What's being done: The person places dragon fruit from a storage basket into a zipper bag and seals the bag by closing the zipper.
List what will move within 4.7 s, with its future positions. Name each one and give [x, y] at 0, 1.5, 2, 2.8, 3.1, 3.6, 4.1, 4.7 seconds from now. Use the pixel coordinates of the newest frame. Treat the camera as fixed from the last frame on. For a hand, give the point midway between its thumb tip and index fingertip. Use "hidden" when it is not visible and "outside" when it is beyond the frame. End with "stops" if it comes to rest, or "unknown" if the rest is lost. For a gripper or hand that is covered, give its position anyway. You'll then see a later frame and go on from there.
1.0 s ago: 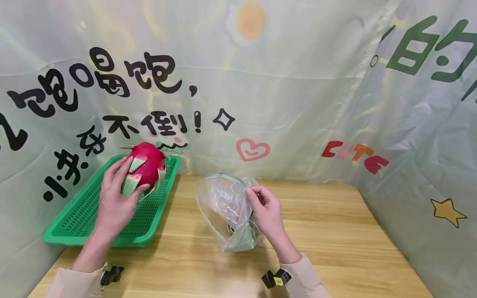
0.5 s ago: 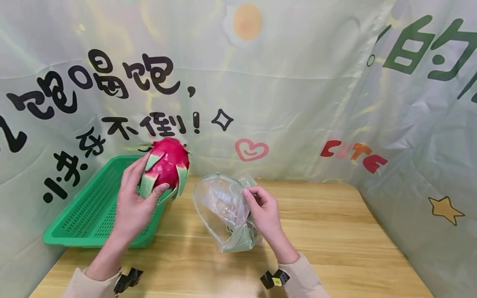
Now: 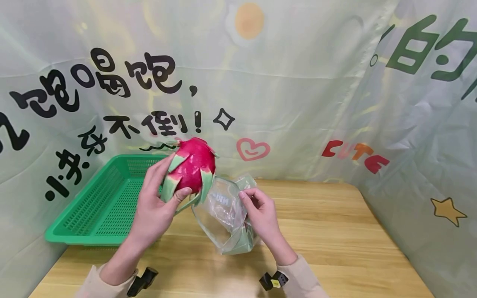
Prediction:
pink dragon fruit: [192, 169] [222, 210] [217, 203] [234, 200] [234, 204] [235, 207] [237, 210] [249, 206]
clear zipper bag with green dinosaur print: [226, 214] [237, 213] [234, 211] [241, 209] [238, 209] [239, 209] [240, 204] [255, 199]
left hand: [187, 173] [222, 215] [220, 206] [237, 204] [225, 194] [219, 206] [220, 187] [223, 175]
right hand: [243, 196] [250, 193] [242, 199] [259, 188] [266, 185] [267, 185] [270, 185] [305, 179]

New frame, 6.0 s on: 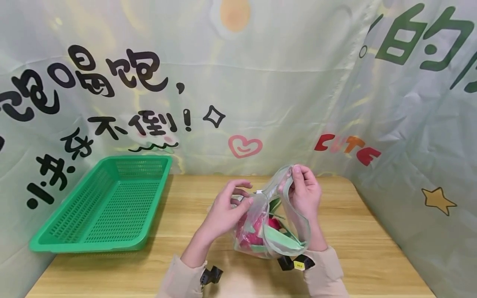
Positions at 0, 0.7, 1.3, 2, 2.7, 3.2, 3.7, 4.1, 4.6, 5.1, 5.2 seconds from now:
pink dragon fruit: [260, 230] [255, 224] [256, 222] [255, 179] [252, 194] [250, 196] [243, 209] [238, 220] [242, 223] stops
clear zipper bag with green dinosaur print: [268, 218] [269, 213] [265, 206] [255, 182] [248, 194] [246, 197] [238, 210] [233, 221] [232, 215] [236, 218] [236, 218]
left hand: [258, 195] [253, 193] [246, 184] [284, 198] [246, 152] [238, 172] [221, 185] [218, 193] [247, 162] [267, 177] [268, 180]
right hand: [296, 168] [299, 178] [302, 231] [280, 191] [285, 171] [281, 164] [282, 178] [279, 177] [271, 180] [278, 182] [278, 183]

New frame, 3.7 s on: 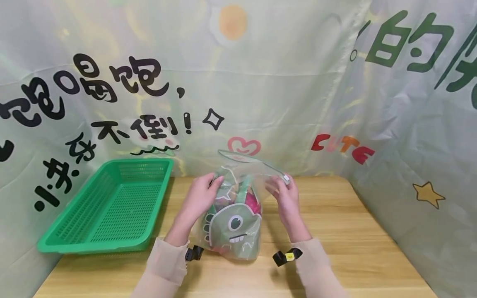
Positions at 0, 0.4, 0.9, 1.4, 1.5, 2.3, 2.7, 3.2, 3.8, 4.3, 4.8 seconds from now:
pink dragon fruit: [243, 207] [239, 218] [242, 221] [243, 222] [243, 221] [243, 220] [245, 219] [246, 219] [243, 220] stops
clear zipper bag with green dinosaur print: [238, 208] [233, 219] [232, 213] [236, 216] [237, 216] [237, 215] [240, 215] [241, 216] [238, 215] [235, 217] [233, 221]
left hand: [221, 184] [218, 192] [246, 162] [265, 176] [267, 179] [267, 174] [275, 175] [276, 177] [267, 179] [262, 177] [251, 175]
right hand: [279, 176] [276, 176] [269, 179] [275, 181] [276, 181] [278, 177] [279, 177] [280, 176] [281, 175] [283, 173] [287, 171]

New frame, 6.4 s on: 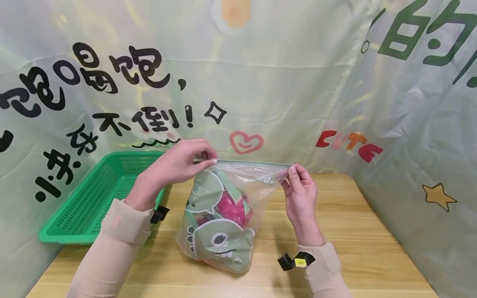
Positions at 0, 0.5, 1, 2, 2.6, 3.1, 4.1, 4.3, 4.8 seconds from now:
pink dragon fruit: [228, 214] [227, 216] [234, 219] [240, 221] [243, 224] [244, 225] [242, 220] stops
clear zipper bag with green dinosaur print: [224, 216] [221, 217] [227, 221] [232, 225] stops
left hand: [219, 164] [225, 169] [232, 176] [225, 181] [228, 183] [234, 184] [240, 177] [235, 179] [215, 176]
right hand: [295, 167] [274, 177] [281, 176] [279, 176] [280, 175] [280, 176] [284, 174] [286, 173] [288, 171]

